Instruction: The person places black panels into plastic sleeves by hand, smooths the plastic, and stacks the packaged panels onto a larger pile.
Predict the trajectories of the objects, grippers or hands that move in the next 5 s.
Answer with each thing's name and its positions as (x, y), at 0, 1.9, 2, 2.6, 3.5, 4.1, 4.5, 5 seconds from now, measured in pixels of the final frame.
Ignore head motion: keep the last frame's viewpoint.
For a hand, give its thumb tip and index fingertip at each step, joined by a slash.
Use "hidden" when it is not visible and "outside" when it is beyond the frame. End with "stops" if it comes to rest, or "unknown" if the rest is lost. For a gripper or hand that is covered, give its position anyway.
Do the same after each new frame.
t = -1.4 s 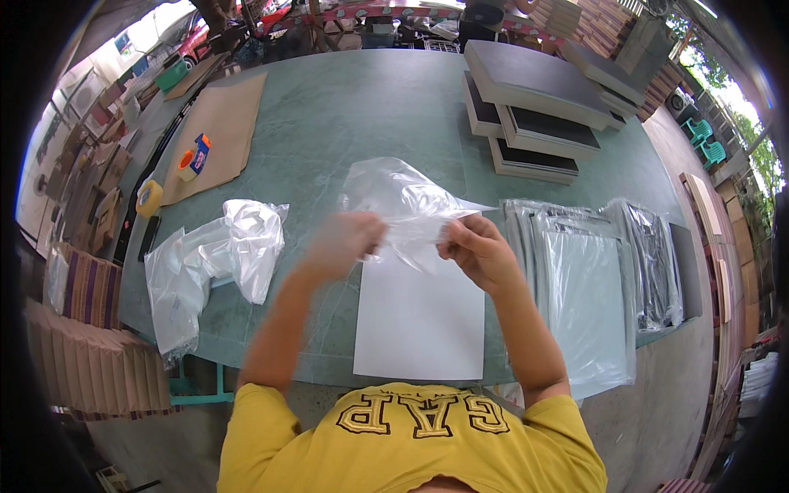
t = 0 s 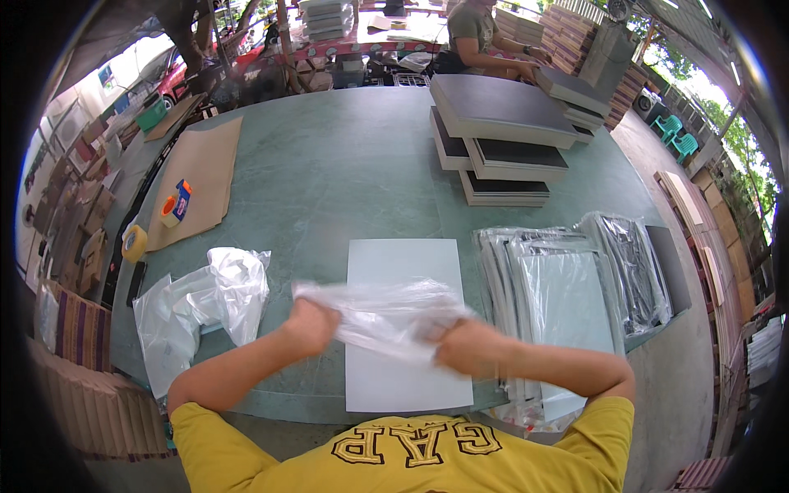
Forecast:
black and white panel: (407, 323) (427, 316) (427, 316) (425, 332) (574, 294) (583, 328) (562, 304) (562, 304)
clear plastic sleeve: (385, 318) (432, 287) (432, 289) (429, 313) (575, 297) (584, 330) (562, 304) (562, 304)
left hand: (336, 330)/(323, 325) (339, 368)/(331, 351) (351, 364)/(343, 344) (340, 361)/(343, 350) (384, 391)/(396, 393) (405, 363)/(411, 367) (412, 355)/(418, 353) (238, 314)/(228, 302)
right hand: (449, 367)/(447, 361) (472, 377)/(485, 361) (464, 370)/(479, 348) (484, 387)/(484, 354) (588, 354)/(597, 348) (576, 374)/(598, 389) (567, 362)/(585, 365) outside

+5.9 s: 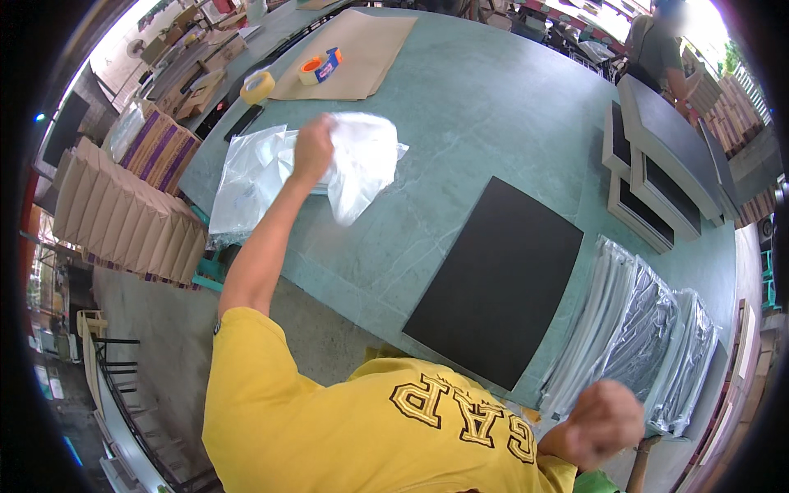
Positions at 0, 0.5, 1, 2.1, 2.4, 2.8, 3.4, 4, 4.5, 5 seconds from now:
clear plastic sleeve: hidden hidden hidden hidden hidden hidden hidden hidden (508, 281) (527, 288)
bunch of clear plastic sleeves: (360, 163) (459, 244) (460, 254) (480, 259) (470, 252) (452, 248) (480, 266) (466, 268) (382, 213) (436, 258)
left hand: (321, 130)/(324, 123) (515, 299)/(523, 280) (526, 270)/(533, 241) (520, 298)/(521, 278) (509, 293)/(513, 280) (292, 191)/(291, 183) (530, 289)/(532, 278) (496, 260)/(490, 261) (341, 155)/(337, 152) (493, 268)/(492, 260)
right hand: (573, 443)/(576, 434) (568, 291)/(529, 279) (486, 335)/(488, 326) (527, 303)/(529, 302) (538, 294)/(539, 297) (556, 323)/(555, 319) (550, 328)/(527, 332) (526, 281)/(499, 295) (552, 319)/(548, 317) (556, 330)/(555, 325)

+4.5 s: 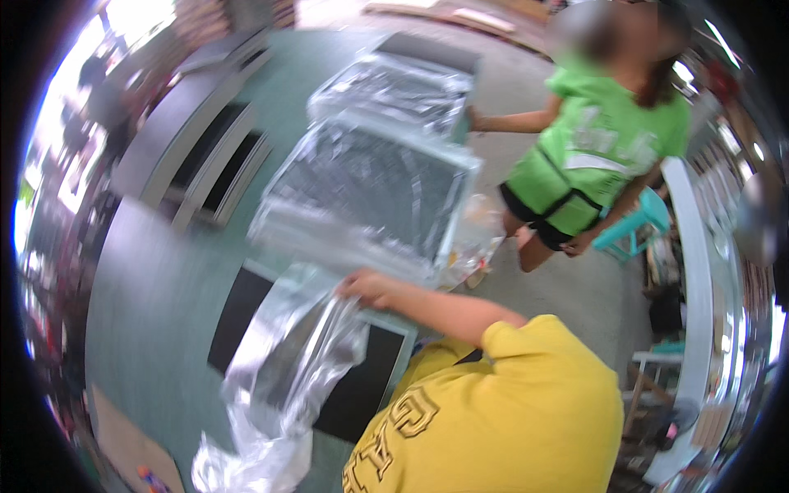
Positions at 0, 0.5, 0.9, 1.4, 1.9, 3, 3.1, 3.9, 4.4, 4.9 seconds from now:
clear plastic sleeve: (302, 345) (295, 353) (314, 312) (318, 312) (283, 326) (284, 325) (294, 327) (244, 348) (275, 334) (315, 393)
bunch of clear plastic sleeves: (265, 450) (278, 442) (295, 398) (271, 483) (273, 415) (268, 408) (269, 412) (226, 426) (259, 451) (268, 485)
left hand: (221, 488)/(220, 490) (278, 395)/(273, 393) (332, 320)/(325, 316) outside (289, 355)/(283, 356) (262, 365)/(261, 367) (224, 402)/(228, 405) (189, 403)/(181, 401) (233, 370)/(251, 360) (299, 478)/(304, 461)
right hand: (336, 293)/(336, 293) (336, 310)/(333, 308) (341, 293)/(345, 302) (389, 213)/(380, 217) (262, 325)/(274, 344) (257, 297)/(267, 315) (267, 271)/(276, 293) (279, 296)/(281, 306) (249, 296)/(256, 304) (365, 327)/(356, 333)

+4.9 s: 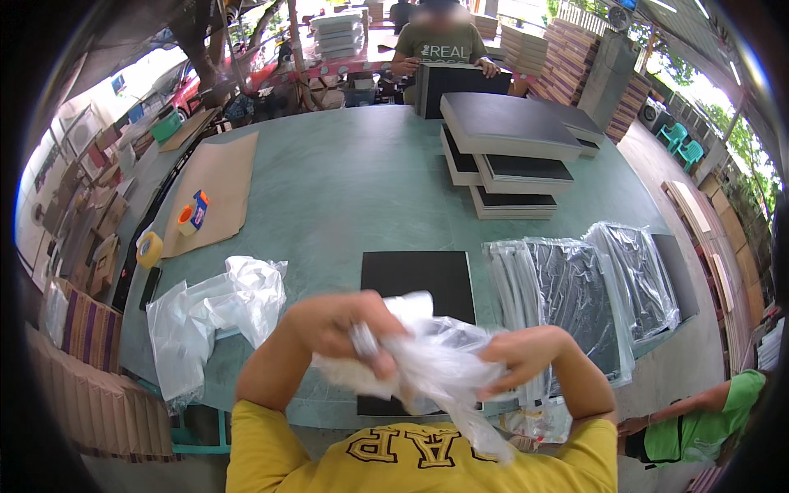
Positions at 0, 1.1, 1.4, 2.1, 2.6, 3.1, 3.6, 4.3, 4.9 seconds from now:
black and white panel: (419, 286) (419, 286) (411, 289) (419, 327) (449, 329) (429, 340) (426, 357) (544, 286) (574, 330)
clear plastic sleeve: (444, 364) (392, 286) (411, 270) (415, 326) (417, 303) (406, 299) (410, 344) (541, 284) (574, 330)
bunch of clear plastic sleeves: (364, 364) (329, 342) (338, 329) (316, 406) (318, 379) hidden hidden (356, 418) (379, 361)
left hand: (398, 387)/(411, 384) (324, 280)/(332, 266) (347, 264)/(360, 251) (342, 392)/(345, 388) (396, 366)/(391, 357) (361, 348)/(355, 337) (328, 386)/(330, 381) (357, 380)/(350, 369) (394, 314)/(389, 314)
right hand: (496, 371)/(484, 368) (457, 277)/(447, 264) (474, 260)/(461, 248) (486, 384)/(486, 397) (414, 369)/(417, 342) (466, 371)/(473, 357) (454, 446)/(461, 435) (571, 364)/(583, 358) (606, 445)/(609, 450)

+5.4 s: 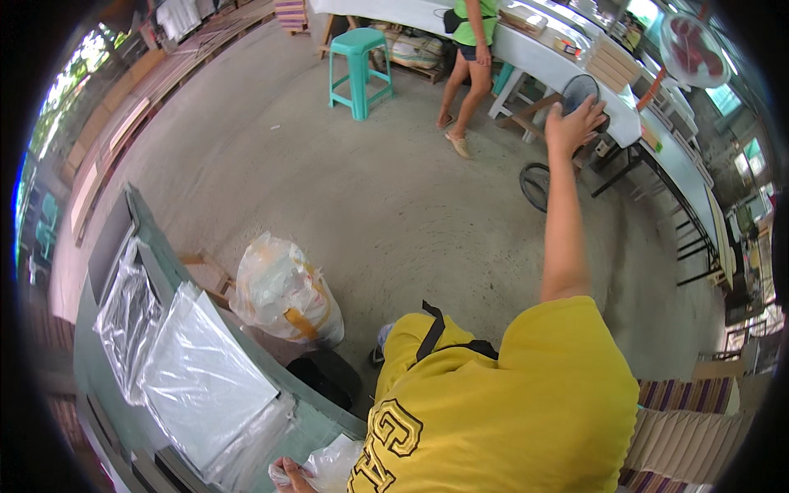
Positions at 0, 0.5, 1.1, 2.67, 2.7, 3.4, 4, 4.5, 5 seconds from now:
clear plastic sleeve: hidden hidden hidden outside outside (287, 492) outside outside outside
bunch of clear plastic sleeves: (330, 466) (335, 466) (334, 455) outside outside outside outside outside outside
left hand: (281, 461)/(283, 461) (295, 460)/(296, 461) (300, 464)/(281, 458) outside outside outside outside outside outside
right hand: (560, 105)/(594, 95) (445, 70)/(451, 28) (398, 5)/outside (315, 473)/(300, 467) (324, 465)/(306, 461) outside/(280, 488) outside outside/(278, 492) outside

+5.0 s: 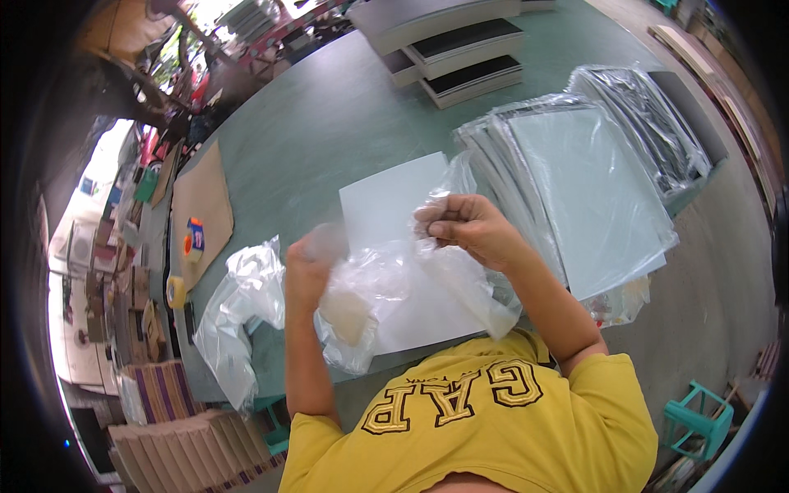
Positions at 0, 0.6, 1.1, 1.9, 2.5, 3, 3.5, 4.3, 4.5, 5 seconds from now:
black and white panel: (413, 253) (413, 253) (413, 253) (413, 253) (413, 253) (385, 228) (408, 256) (386, 252) (402, 253) (422, 256)
clear plastic sleeve: (456, 259) (342, 237) (384, 267) (392, 213) (364, 234) (375, 163) (412, 244) (382, 229) (389, 225) (424, 256)
bunch of clear plastic sleeves: (355, 308) (297, 295) (339, 323) (288, 293) (325, 302) (321, 262) (337, 382) (347, 353) (341, 358) (346, 393)
left hand: (351, 243)/(348, 245) (256, 258)/(246, 251) (315, 240)/(329, 251) (370, 323)/(370, 321) (309, 246)/(305, 237) (320, 196)/(320, 182) (365, 331)/(363, 324) (421, 295)/(409, 283) (373, 295)/(366, 281) (386, 362)/(383, 352)
right hand: (427, 220)/(429, 223) (373, 230)/(379, 236) (373, 246)/(383, 259) (426, 202)/(424, 196) (446, 202)/(431, 191) (451, 138)/(440, 128) (509, 291)/(519, 291) (441, 258)/(422, 242) (478, 240)/(460, 215) (519, 326)/(508, 295)

